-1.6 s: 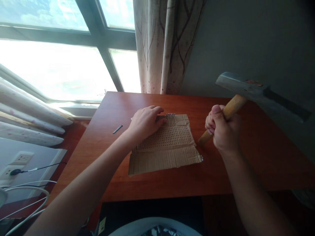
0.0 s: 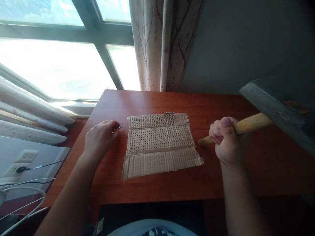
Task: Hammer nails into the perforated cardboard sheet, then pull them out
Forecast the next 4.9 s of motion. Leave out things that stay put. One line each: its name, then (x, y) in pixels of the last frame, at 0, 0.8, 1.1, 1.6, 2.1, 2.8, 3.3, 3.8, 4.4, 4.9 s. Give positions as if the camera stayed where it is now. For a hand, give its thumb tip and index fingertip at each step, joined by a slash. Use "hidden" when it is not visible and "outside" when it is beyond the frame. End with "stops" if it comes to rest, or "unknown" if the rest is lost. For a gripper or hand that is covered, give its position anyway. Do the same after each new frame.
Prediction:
wooden-handled hammer: (246, 125) (249, 126) (249, 126) (249, 126) (247, 126) (196, 116) (186, 111) (186, 113) (187, 112) (187, 110)
metal nail: (119, 127) (161, 111) (162, 112) (162, 112) (162, 112) (159, 113) (157, 115) stops
left hand: (119, 127)/(118, 128) (160, 113)/(160, 112) (160, 114)/(161, 113) (160, 113)/(161, 113) (161, 114)/(162, 113) (160, 114)/(161, 113) (160, 114)/(162, 114) (160, 114)/(161, 114) (160, 120)/(160, 118) (160, 120)/(159, 118)
right hand: (222, 118)/(226, 138) (226, 118)/(227, 138) (226, 118)/(227, 138) (225, 119)/(227, 138) (224, 119)/(227, 139) (185, 119)/(195, 125) (180, 115)/(196, 123) stops

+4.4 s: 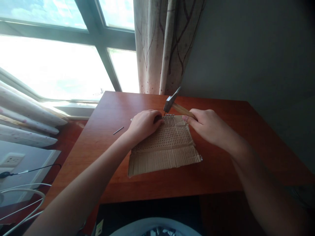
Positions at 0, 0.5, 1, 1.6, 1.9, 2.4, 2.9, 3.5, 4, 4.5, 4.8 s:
right hand: (182, 117)/(196, 125) (182, 115)/(195, 123) (183, 115)/(195, 123) (179, 112)/(191, 118) (181, 116)/(194, 123) (181, 114)/(194, 122) (182, 113)/(196, 121) (180, 116)/(191, 124) (181, 117)/(191, 125) (182, 118)/(191, 126) (184, 116)/(196, 124)

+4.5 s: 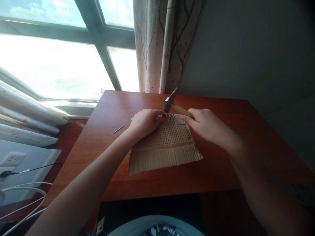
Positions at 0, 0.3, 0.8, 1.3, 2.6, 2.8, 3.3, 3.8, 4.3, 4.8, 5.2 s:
wooden-handled hammer: (186, 113) (190, 110) (222, 106) (233, 115) (240, 118) stops
metal nail: (119, 130) (119, 130) (119, 130) hidden (164, 111) stops
left hand: (162, 119)/(164, 116) (162, 119)/(164, 116) (162, 119)/(162, 116) (135, 112)/(134, 108) (161, 112)/(162, 112) stops
right hand: (182, 117)/(191, 125) (184, 115)/(196, 123) (209, 103)/(214, 120) (219, 113)/(220, 125) (225, 113)/(226, 129) (225, 113)/(227, 129) (224, 114)/(226, 130) stops

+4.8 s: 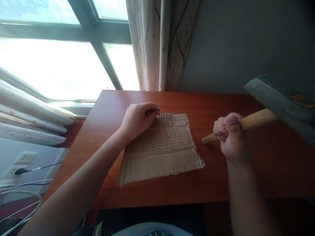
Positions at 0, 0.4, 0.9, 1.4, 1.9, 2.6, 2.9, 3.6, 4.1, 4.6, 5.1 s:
wooden-handled hammer: (250, 122) (250, 122) (249, 122) (211, 117) (187, 105) (182, 109) (182, 112) (183, 108) (181, 110) (181, 113) (180, 118)
left hand: (157, 113)/(159, 113) (157, 113)/(159, 113) (157, 113)/(160, 113) (157, 113)/(159, 114) (156, 113)/(159, 114) (157, 114)/(160, 114) (157, 114)/(160, 114) (158, 122)/(157, 119) stops
right hand: (227, 117)/(231, 134) (228, 116)/(231, 135) (227, 117)/(230, 134) (197, 117)/(206, 128) (180, 109)/(200, 117) (177, 113)/(193, 120) (177, 115)/(192, 123) (179, 112)/(194, 119) (177, 112)/(190, 121) (175, 116)/(187, 123) (174, 118)/(183, 125)

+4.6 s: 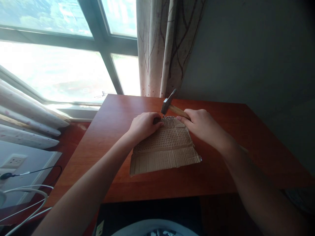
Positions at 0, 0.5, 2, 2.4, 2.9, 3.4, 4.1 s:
wooden-handled hammer: (184, 115) (183, 119) (204, 128) (197, 133) (190, 134) stops
left hand: (162, 124)/(161, 120) (163, 124)/(161, 120) (162, 124)/(160, 120) (163, 124)/(160, 120) (162, 124)/(160, 120) (141, 114)/(138, 105) (142, 132)/(147, 128)
right hand: (178, 118)/(187, 124) (177, 120)/(184, 126) (197, 123)/(197, 123) (189, 127)/(190, 125) (184, 128)/(182, 130) (184, 129)/(184, 131) (191, 127)/(182, 128)

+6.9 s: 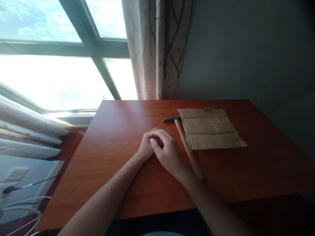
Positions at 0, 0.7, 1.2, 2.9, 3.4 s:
wooden-handled hammer: (185, 141) (185, 142) (193, 136) (197, 135) hidden
left hand: (164, 138)/(163, 137) (164, 139)/(168, 134) (164, 142)/(168, 136) stops
right hand: (154, 140)/(149, 139) (167, 129)/(166, 124) (171, 127)/(173, 119) (197, 142)/(197, 133) unknown

